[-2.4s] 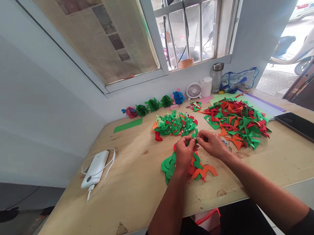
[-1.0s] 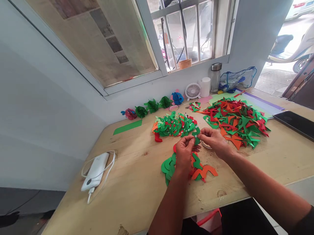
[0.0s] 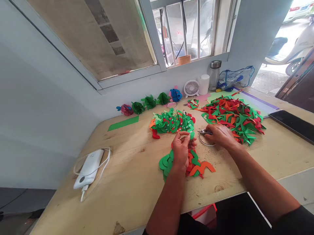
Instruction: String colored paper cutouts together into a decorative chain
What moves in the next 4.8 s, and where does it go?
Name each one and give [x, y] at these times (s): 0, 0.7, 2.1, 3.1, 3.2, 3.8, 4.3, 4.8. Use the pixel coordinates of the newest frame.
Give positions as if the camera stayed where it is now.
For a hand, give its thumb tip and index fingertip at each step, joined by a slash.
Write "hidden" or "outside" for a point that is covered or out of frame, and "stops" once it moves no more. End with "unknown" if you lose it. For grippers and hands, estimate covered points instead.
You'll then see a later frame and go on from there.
green paper cutout chain: [190, 133] [185, 133] [184, 133] [181, 132] [181, 132] [184, 134] [189, 134] [191, 130]
metal scissors: [205, 135] [199, 131] [194, 133] [199, 131] [200, 132] [202, 138] stops
left hand: [191, 134]/[189, 134] [191, 135]/[191, 131] [189, 134]/[188, 133] [183, 135]/[182, 132] [183, 135]/[182, 132] [187, 136]/[188, 132] [192, 137]/[193, 133] [191, 136]/[190, 133]
right hand: [207, 134]/[208, 132] [198, 133]/[198, 130] [194, 136]/[193, 131] [201, 134]/[199, 130] [202, 134]/[200, 130] [199, 131]/[197, 132] [195, 132]/[194, 134] [196, 132]/[196, 134]

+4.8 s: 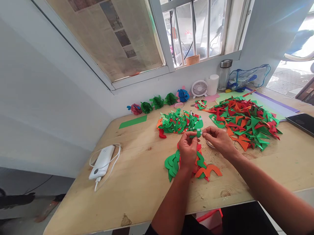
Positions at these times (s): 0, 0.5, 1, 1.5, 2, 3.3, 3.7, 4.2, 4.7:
left hand: [197, 138]/[196, 135] [197, 136]/[197, 136] [196, 135]/[196, 132] [197, 135]/[198, 135] [197, 137]/[198, 136] [200, 139]/[202, 138] stops
right hand: [202, 134]/[203, 136] [207, 132]/[207, 134] [202, 135]/[202, 137] [202, 135]/[202, 138] [202, 138]/[202, 141] stops

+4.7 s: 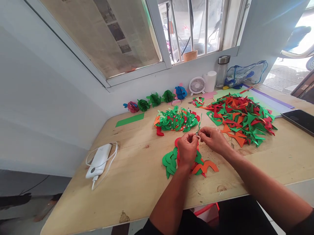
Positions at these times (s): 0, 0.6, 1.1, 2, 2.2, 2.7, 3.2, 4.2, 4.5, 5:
green paper cutout chain: [199, 129] [198, 129] [199, 128] [198, 128] [198, 128] [198, 129] [197, 128] [192, 133] [192, 135] [193, 135]
left hand: [196, 136]/[198, 136] [195, 134]/[196, 135] [196, 133]/[196, 133] [196, 133]/[196, 135] [195, 133]/[196, 135] [196, 132]/[196, 137] [193, 132]/[191, 129] [192, 132]/[191, 130] [191, 132]/[190, 130] [193, 133]/[192, 131]
right hand: [199, 134]/[201, 140] [202, 131]/[201, 134] [200, 128]/[203, 134] [199, 130]/[204, 137] [199, 130]/[205, 137] [198, 130]/[205, 137] [198, 132]/[205, 138] [197, 134]/[203, 141] [210, 125]/[210, 129] [207, 129]/[205, 128]

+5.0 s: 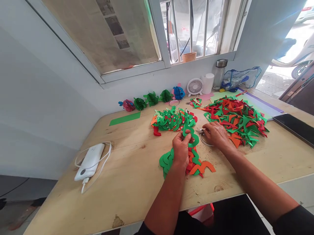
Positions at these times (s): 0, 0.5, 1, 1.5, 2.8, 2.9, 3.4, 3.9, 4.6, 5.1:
green paper cutout chain: [192, 136] [198, 138] [198, 138] [197, 138] [195, 139] [195, 140] [193, 141] [194, 142] stops
left hand: [192, 134]/[191, 132] [199, 137]/[199, 134] [199, 137]/[199, 135] [197, 136]/[196, 131] [195, 133]/[194, 131] [195, 133]/[194, 131] [192, 134]/[192, 134] [194, 135]/[194, 134] stops
right hand: [205, 130]/[203, 129] [203, 130]/[201, 129] [202, 129]/[201, 131] [201, 129]/[202, 131] [197, 132]/[196, 125] [197, 133]/[195, 126] [196, 132]/[195, 129] [195, 133]/[196, 136] stops

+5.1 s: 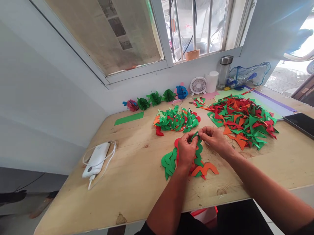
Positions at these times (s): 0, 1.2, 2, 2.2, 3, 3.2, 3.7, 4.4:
left hand: [199, 137]/[199, 136] [198, 137]/[199, 138] [196, 135]/[196, 136] [193, 133]/[192, 135] [193, 133]/[193, 134] stops
right hand: [199, 134]/[200, 137] [199, 134]/[199, 138] [213, 120]/[211, 117] [215, 133]/[207, 125] [195, 130]/[194, 134] [194, 130]/[193, 133] [194, 133]/[193, 133] [196, 131]/[194, 134]

